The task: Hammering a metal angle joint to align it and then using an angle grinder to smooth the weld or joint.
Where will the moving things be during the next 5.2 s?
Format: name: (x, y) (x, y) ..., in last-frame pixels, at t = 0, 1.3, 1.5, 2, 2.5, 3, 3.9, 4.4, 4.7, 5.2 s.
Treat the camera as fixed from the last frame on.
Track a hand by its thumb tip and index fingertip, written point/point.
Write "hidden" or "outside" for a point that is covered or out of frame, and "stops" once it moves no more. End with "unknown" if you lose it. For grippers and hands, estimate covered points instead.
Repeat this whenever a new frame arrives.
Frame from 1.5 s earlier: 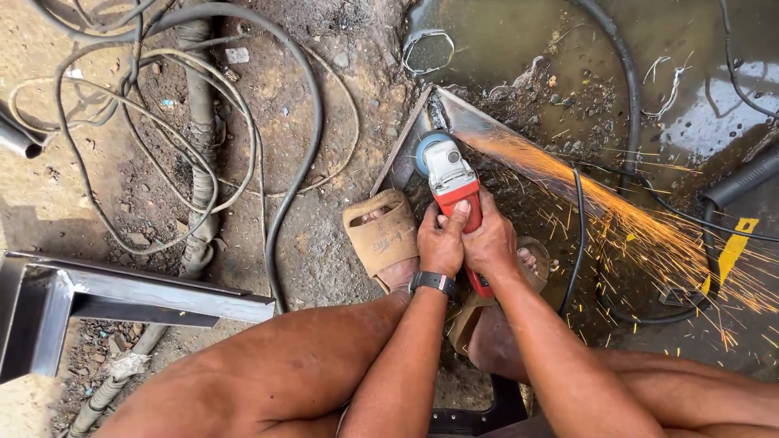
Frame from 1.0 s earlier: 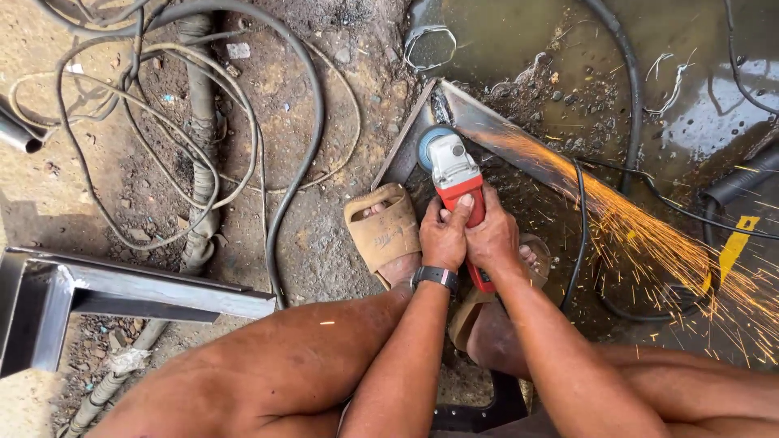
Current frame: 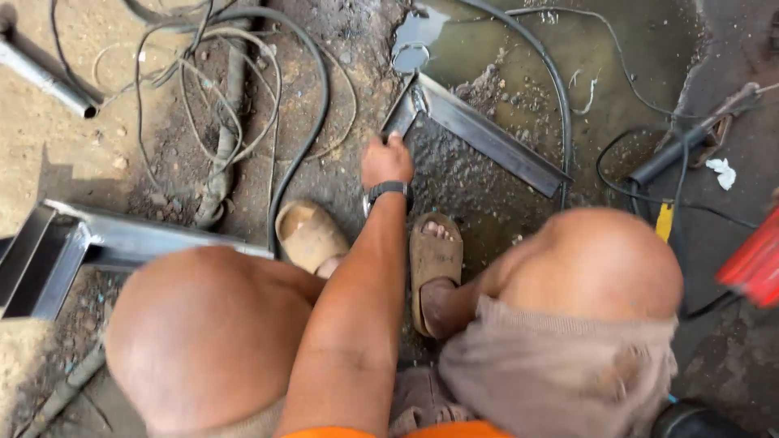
red and silver angle grinder: (755, 262) (451, 193) (455, 202) (449, 194) (443, 182) (440, 183) (446, 187) (454, 196) (452, 196) (463, 208)
dark L-shaped welded angle iron joint: (463, 122) (454, 160) stops
left hand: (392, 134)/(381, 138) (463, 193)/(453, 211) (465, 198)/(455, 215) (460, 192)/(450, 211) (452, 183)/(442, 200) (449, 182)/(441, 199) (456, 186)/(448, 203) (458, 193)/(451, 209) (459, 193)/(450, 207) (480, 202)/(468, 214)
right hand: (769, 207)/(748, 207) (453, 208)/(466, 192) (458, 214)/(469, 198) (452, 209)/(464, 199) (443, 203)/(454, 189) (443, 202)/(452, 187) (451, 206)/(461, 190) (455, 209)/(464, 193) (455, 212)/(467, 198) (463, 222)/(480, 190)

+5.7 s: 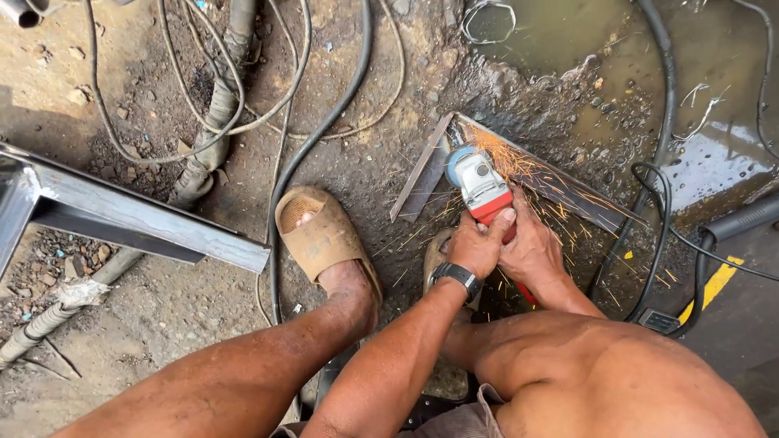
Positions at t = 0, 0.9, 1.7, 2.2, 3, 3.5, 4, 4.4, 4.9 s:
red and silver angle grinder: (492, 208) (487, 205) (502, 215) (496, 210) (494, 208) (506, 228) (493, 224) stops
left hand: (512, 210)/(488, 214) (510, 207)/(484, 214) (515, 226)/(490, 224) (510, 219)/(488, 222) (507, 216)/(485, 219) (523, 244)/(500, 231) (506, 236)/(490, 222) stops
right hand: (488, 229)/(517, 185) (491, 234)/(513, 191) (501, 234)/(517, 210) (500, 228)/(507, 211) (495, 227)/(506, 199) (501, 255)/(520, 220) (488, 249)/(509, 213) (494, 250)/(507, 216) (495, 248)/(503, 218)

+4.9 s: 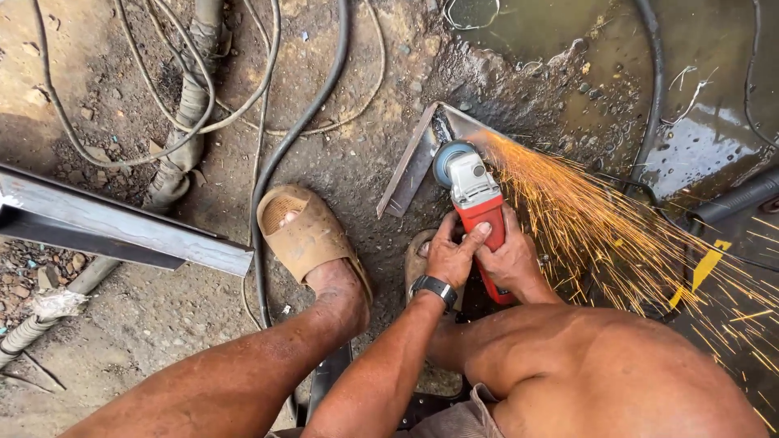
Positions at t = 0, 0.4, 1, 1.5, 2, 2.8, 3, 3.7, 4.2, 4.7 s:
red and silver angle grinder: (480, 212) (479, 212) (480, 210) (483, 212) (479, 205) (480, 201) (482, 202) (482, 203) (497, 218) (489, 205)
right hand: (486, 239)/(493, 208) (484, 242)/(493, 204) (488, 241)/(498, 202) (489, 240)/(493, 208) (485, 234)/(492, 206) (486, 232)/(495, 201) (483, 232)/(497, 203) (486, 231)/(494, 200) (490, 245)/(508, 212) (490, 235)/(503, 206)

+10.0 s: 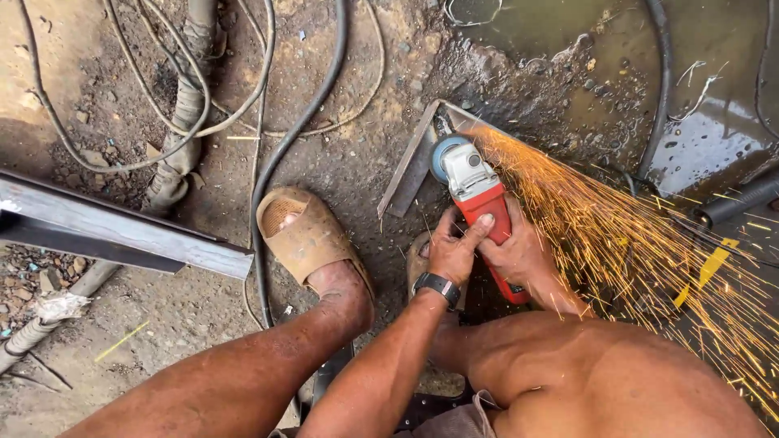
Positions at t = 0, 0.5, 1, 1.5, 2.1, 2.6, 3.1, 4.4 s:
red and silver angle grinder: (480, 202) (483, 202) (484, 198) (482, 194) (481, 191) (474, 185) stops
left hand: (496, 216)/(479, 206) (495, 214)/(479, 205) (493, 212)/(478, 205) (496, 208)/(479, 200) (496, 202)/(478, 193) (488, 198)/(472, 191) stops
right hand: (489, 236)/(501, 202) (487, 237)/(496, 205) (487, 232)/(499, 204) (488, 227)/(498, 196) (485, 227)/(495, 191) (479, 223)/(492, 184) stops

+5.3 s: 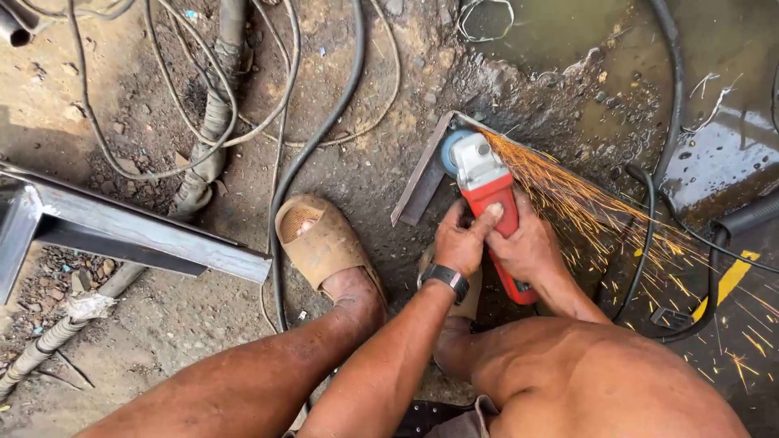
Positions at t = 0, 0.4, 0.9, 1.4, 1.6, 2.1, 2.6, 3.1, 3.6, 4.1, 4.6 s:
red and silver angle grinder: (488, 193) (490, 198) (510, 228) (490, 210) (492, 214) (491, 215) (482, 211) (482, 212) (485, 213) (485, 202) (485, 199)
left hand: (502, 208)/(484, 201) (502, 212)/(485, 206) (522, 239)/(505, 230) (502, 221)/(489, 215) (504, 224)/(491, 218) (499, 224)/(487, 220) (493, 226)/(481, 222) (492, 225)/(481, 225) (495, 222)/(481, 222) (495, 215)/(482, 213) (498, 212)/(487, 211)
right hand: (492, 225)/(504, 201) (491, 229)/(502, 203) (505, 251)/(521, 225) (493, 240)/(507, 208) (496, 244)/(510, 213) (492, 244)/(510, 207) (483, 245)/(499, 208) (486, 249)/(498, 211) (489, 235)/(501, 209) (487, 227)/(499, 202) (491, 233)/(503, 198)

